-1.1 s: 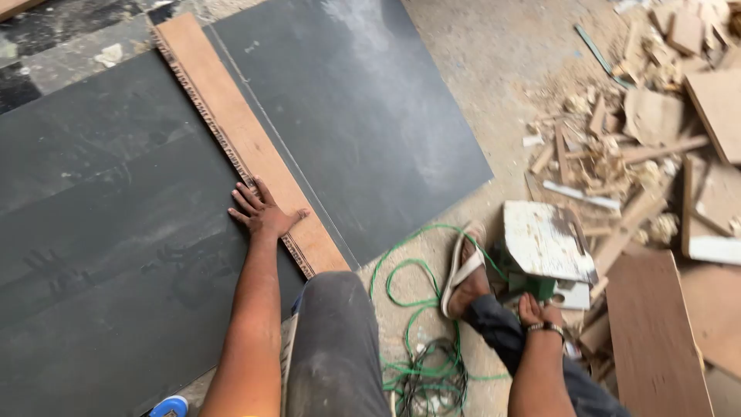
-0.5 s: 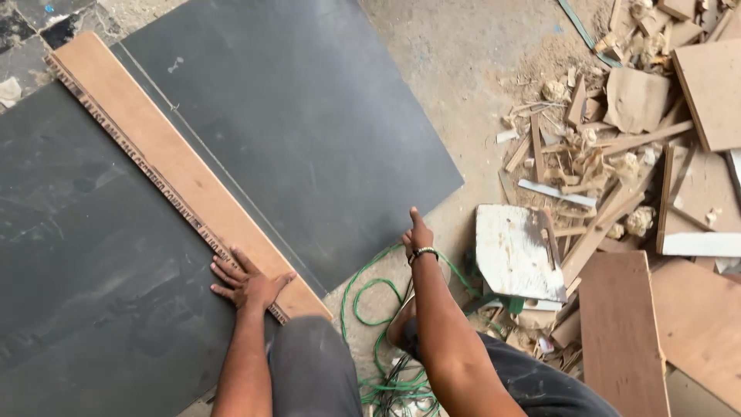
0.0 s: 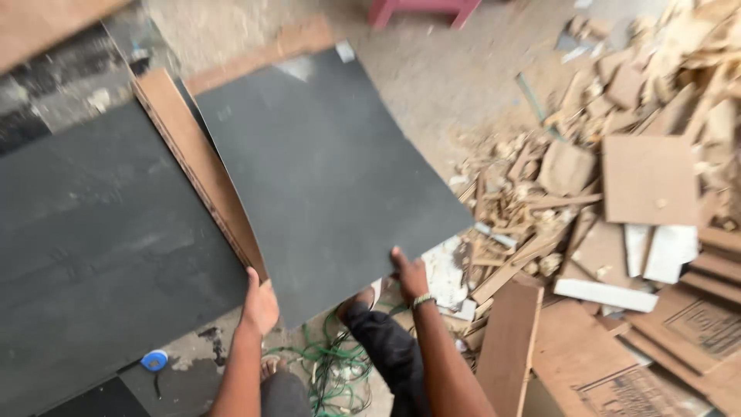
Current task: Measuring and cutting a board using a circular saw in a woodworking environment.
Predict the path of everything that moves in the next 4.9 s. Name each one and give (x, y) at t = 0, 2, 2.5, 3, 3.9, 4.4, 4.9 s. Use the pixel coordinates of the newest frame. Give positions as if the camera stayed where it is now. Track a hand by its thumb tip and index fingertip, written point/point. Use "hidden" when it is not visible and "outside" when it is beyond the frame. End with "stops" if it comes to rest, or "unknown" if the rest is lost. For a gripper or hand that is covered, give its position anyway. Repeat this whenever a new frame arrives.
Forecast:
small dark grey laminate panel: (330, 185) hidden outside outside outside outside outside

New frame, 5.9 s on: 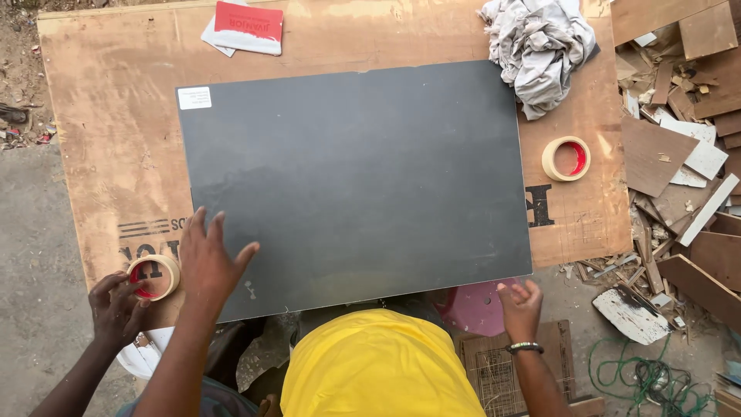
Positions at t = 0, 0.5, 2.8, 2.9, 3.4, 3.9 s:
small dark grey laminate panel: (357, 188) (364, 178) (260, 162) (258, 145) (312, 190) (356, 192)
left hand: (259, 243)/(223, 208) (309, 129)/(299, 71) outside/(201, 411) outside (125, 249)/(124, 249) (204, 242)/(192, 240)
right hand: (497, 285)/(518, 277) (452, 275)/(443, 287) (507, 135)/(503, 130) (512, 105)/(511, 103) (508, 189)/(506, 186) (513, 208)/(526, 198)

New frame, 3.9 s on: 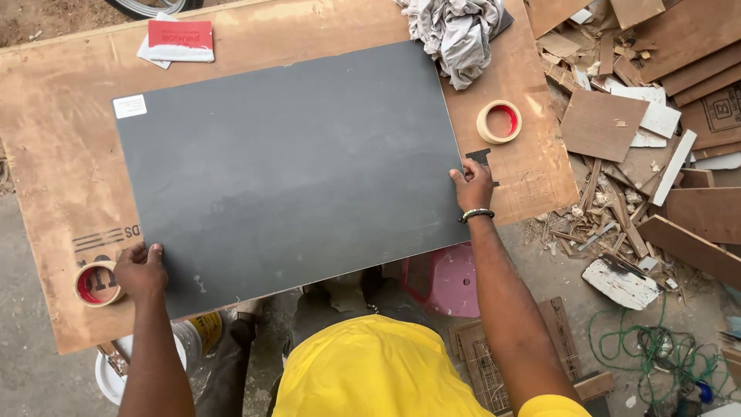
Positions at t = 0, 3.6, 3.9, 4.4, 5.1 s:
right hand: (452, 174)/(463, 163) outside outside outside outside

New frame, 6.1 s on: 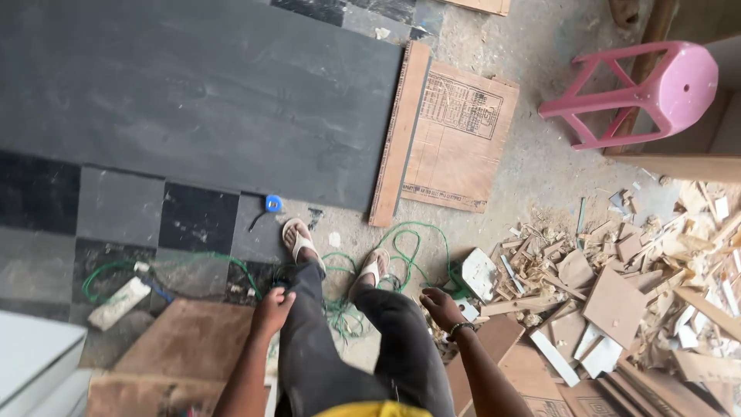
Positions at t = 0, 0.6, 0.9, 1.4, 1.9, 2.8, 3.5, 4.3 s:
long dark grey laminate sheet: (174, 98) (174, 98) (174, 98) (174, 98) (174, 98) (283, 130) (315, 139) (318, 153)
plywood strip with printed edge: (399, 133) (399, 133) (396, 153) (405, 137) (436, 125) (468, 139) (465, 145) (465, 145)
left hand: (294, 293)/(281, 288) (333, 219)/(323, 219) (384, 215)/(371, 206) (397, 195)/(387, 207) (365, 179)/(359, 184) (295, 186)/(292, 199) (309, 181)/(299, 190) (311, 180)/(304, 187)
right hand: (422, 295)/(425, 290) (387, 214)/(392, 214) (389, 202)/(395, 203) (405, 176)/(404, 191) (448, 159)/(451, 162) (459, 163)/(460, 163) (408, 169)/(411, 173) (411, 165)/(416, 167)

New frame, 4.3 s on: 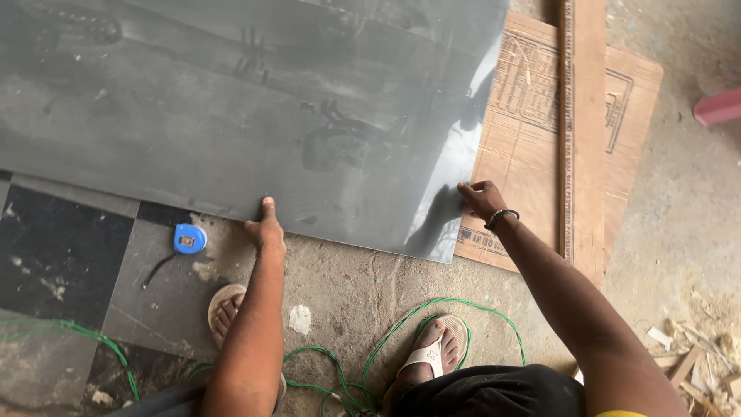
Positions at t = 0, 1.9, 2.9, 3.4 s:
long dark grey laminate sheet: (232, 110) (27, 80) stops
blue tape measure: (190, 239) (230, 247) (213, 353) (122, 350)
left hand: (266, 199)/(257, 214) (242, 247)/(226, 241) outside outside
right hand: (459, 183)/(469, 192) (476, 160)/(475, 159) (227, 324)/(221, 312) (183, 255)/(190, 238)

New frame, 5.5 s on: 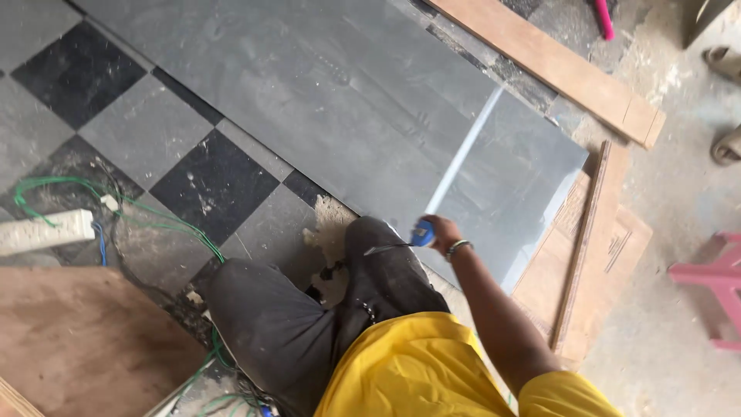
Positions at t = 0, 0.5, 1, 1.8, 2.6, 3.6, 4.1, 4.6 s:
blue tape measure: (423, 234) (447, 266) (421, 246) outside outside outside outside outside
right hand: (425, 214)/(417, 217) (442, 252)/(439, 254) (409, 230)/(408, 234) outside (313, 291)/(306, 286) (336, 260)/(334, 259) (337, 258)/(335, 257) (275, 284)/(274, 280)

